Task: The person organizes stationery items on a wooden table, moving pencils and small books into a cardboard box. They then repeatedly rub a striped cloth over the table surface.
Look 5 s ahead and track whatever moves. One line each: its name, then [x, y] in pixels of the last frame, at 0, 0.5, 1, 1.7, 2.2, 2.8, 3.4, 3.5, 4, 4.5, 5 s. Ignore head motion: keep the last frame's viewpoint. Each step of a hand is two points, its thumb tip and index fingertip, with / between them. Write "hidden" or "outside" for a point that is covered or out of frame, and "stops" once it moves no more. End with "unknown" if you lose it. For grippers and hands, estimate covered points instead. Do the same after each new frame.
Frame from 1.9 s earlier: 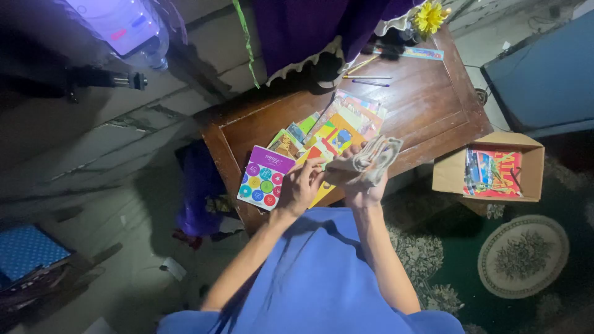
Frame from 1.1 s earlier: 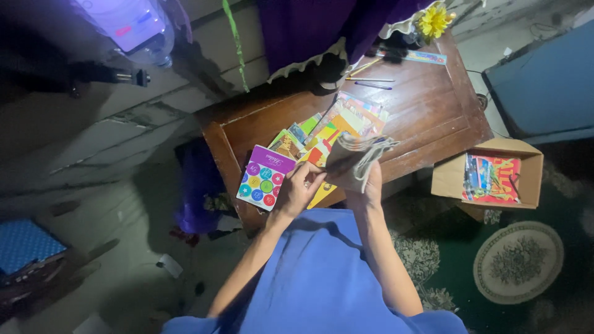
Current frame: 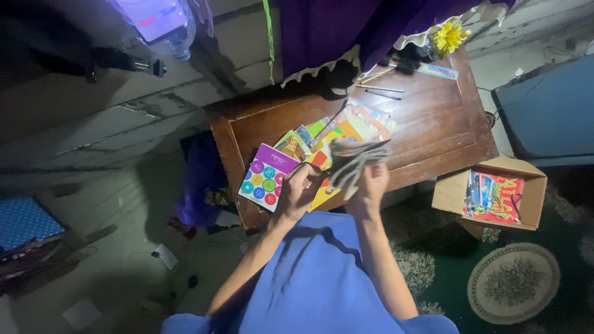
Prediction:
striped cloth: [356, 161] [384, 166] [311, 152] stops
blue pen: [327, 172] [337, 176] [341, 182] [457, 258] [459, 266] [465, 224] [459, 220] [459, 208] stops
left hand: [325, 176]/[318, 176] [315, 192]/[309, 191] [324, 193]/[320, 193] [444, 247]/[446, 249] [465, 253]/[465, 253] [484, 208]/[485, 205] [464, 209]/[476, 196] [461, 209]/[471, 193] [431, 198]/[432, 180] [397, 182]/[394, 164] [358, 160]/[354, 145]
right hand: [363, 161]/[363, 150] [394, 169]/[392, 161] [372, 180]/[367, 168] [484, 268]/[479, 263] [483, 282]/[480, 280] [474, 244]/[473, 245] [475, 234]/[472, 234] [472, 234]/[473, 239] [472, 238]/[470, 237] [450, 197]/[449, 191] [410, 166]/[410, 160]

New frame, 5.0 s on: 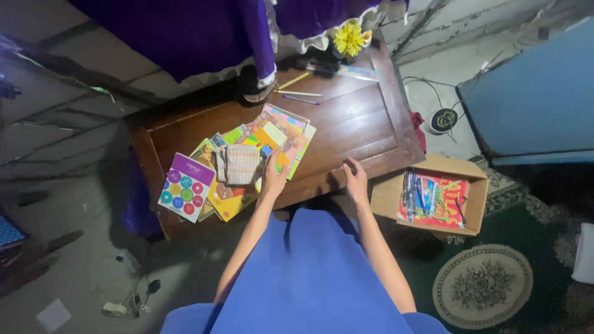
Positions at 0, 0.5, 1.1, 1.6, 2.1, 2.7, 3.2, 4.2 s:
purple pencil: [301, 99] [301, 99] [295, 103] [306, 121] [285, 180] [293, 210] [361, 246] [381, 223]
left hand: [285, 165]/[279, 149] [287, 126]/[286, 108] [291, 124]/[290, 103] [282, 126]/[277, 103] [266, 177]/[269, 174] [274, 204]/[277, 204] [346, 233]/[347, 235] [377, 207]/[376, 207]
right hand: [345, 165]/[347, 157] [318, 122]/[319, 107] [314, 111]/[313, 105] [321, 127]/[323, 124] [301, 182]/[302, 178] [309, 218]/[310, 216] [382, 261]/[380, 259] [392, 237]/[389, 235]

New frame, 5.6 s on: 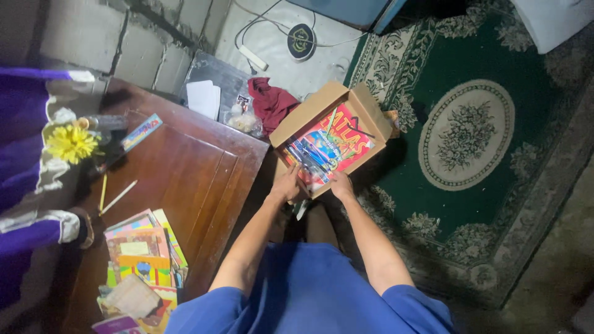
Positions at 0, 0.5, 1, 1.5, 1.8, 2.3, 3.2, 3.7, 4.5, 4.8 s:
purple pencil: [315, 172] [303, 159] [303, 159] hidden hidden hidden hidden hidden hidden hidden
white pencil: [118, 198] [118, 198] [118, 198] [118, 198] [118, 198] [118, 198] [118, 198] [126, 195] [142, 214] [167, 236]
left hand: [297, 186]/[299, 164] [293, 196]/[286, 177] [274, 232]/[260, 215] [237, 301]/[215, 293] outside/[199, 328] [201, 320]/[182, 321] [132, 253]/[111, 245] [142, 213]/[128, 200] [124, 235]/[121, 233] [142, 257]/[140, 251]
right hand: [331, 177]/[332, 167] [334, 199]/[338, 186] [315, 210]/[318, 188] [268, 248]/[264, 231] [230, 286]/[224, 263] [211, 268]/[203, 248] [177, 211]/[178, 193] [142, 191]/[130, 180] [143, 209]/[140, 204] [171, 233]/[168, 227]

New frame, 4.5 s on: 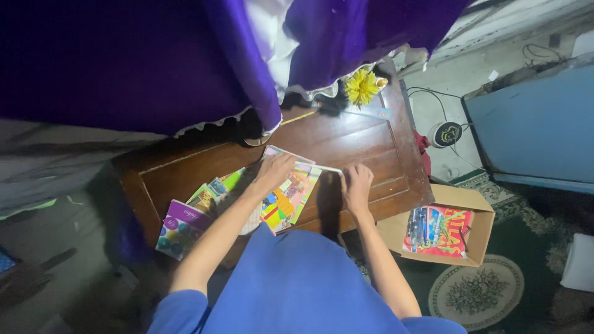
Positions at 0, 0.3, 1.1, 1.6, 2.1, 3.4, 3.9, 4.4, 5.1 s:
white pencil: [320, 167] [325, 204] [373, 249] [402, 264] [411, 257] [406, 231] [406, 231] hidden hidden
left hand: [292, 166]/[292, 163] [303, 204]/[302, 197] [362, 253]/[361, 250] [408, 270]/[407, 266] [432, 254]/[429, 250] [416, 252]/[422, 233] [395, 262]/[396, 241] [335, 277]/[320, 252] [282, 252]/[259, 234]
right hand: [341, 173]/[344, 169] [348, 215]/[353, 210] [407, 271]/[404, 267] [438, 295]/[436, 290] [437, 295]/[436, 290] [448, 286]/[462, 278] [456, 286]/[476, 269] [398, 281]/[404, 260] [346, 230]/[347, 211]

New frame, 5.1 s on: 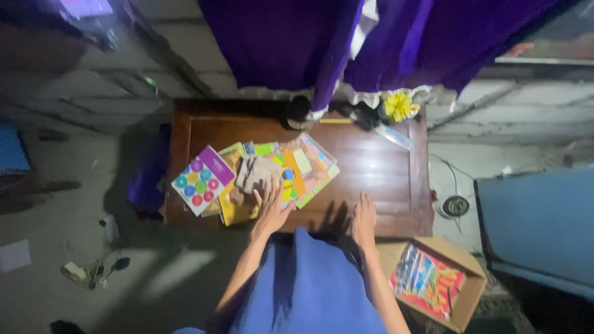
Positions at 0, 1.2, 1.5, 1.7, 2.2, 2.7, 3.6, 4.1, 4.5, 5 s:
yellow pencil: [335, 121] [345, 131] [348, 138] [345, 150] [333, 207] [348, 250] [413, 283] [410, 268] [409, 258] [409, 258]
left hand: [293, 202]/[280, 178] [337, 128]/[340, 123] [338, 135]/[342, 131] [339, 153]/[341, 143] [326, 201]/[327, 199] [345, 244]/[344, 243] [437, 282]/[439, 276] [423, 276]/[428, 266] [399, 261]/[403, 250] [362, 255]/[366, 239]
right hand: [358, 205]/[363, 192] [364, 139]/[373, 128] [373, 150]/[370, 152] [370, 159]/[372, 160] [344, 213]/[346, 210] [365, 270]/[365, 267] [431, 312]/[431, 310] [424, 296]/[432, 293] [418, 306]/[430, 303] [402, 290]/[416, 282]

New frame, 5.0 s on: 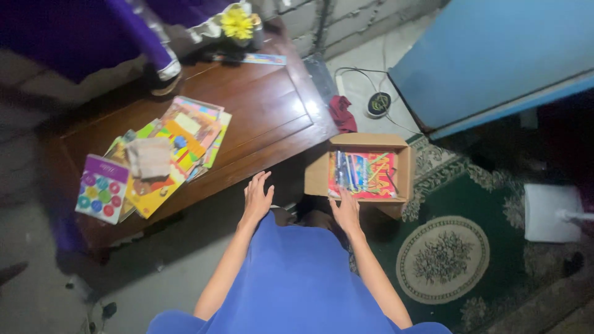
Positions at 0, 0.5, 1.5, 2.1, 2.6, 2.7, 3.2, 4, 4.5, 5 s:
striped cloth: [148, 157] [148, 157] [148, 179] [165, 180] [222, 174] [230, 170] [261, 138] [267, 109] [269, 108] [271, 113]
left hand: [272, 188]/[268, 172] [193, 217]/[181, 205] [136, 184]/[125, 181] [156, 187]/[164, 184] [193, 169]/[199, 161] [198, 164]/[203, 155] [237, 129]/[233, 120] [238, 111]/[234, 102] [235, 132]/[243, 122] [264, 138]/[256, 122]
right hand: [331, 199]/[341, 186] [256, 201]/[262, 183] [160, 178]/[150, 161] [180, 181]/[175, 174] [243, 176]/[245, 169] [250, 173]/[253, 165] [286, 130]/[284, 129] [301, 99]/[298, 95] [306, 138]/[300, 133] [293, 128]/[291, 115]

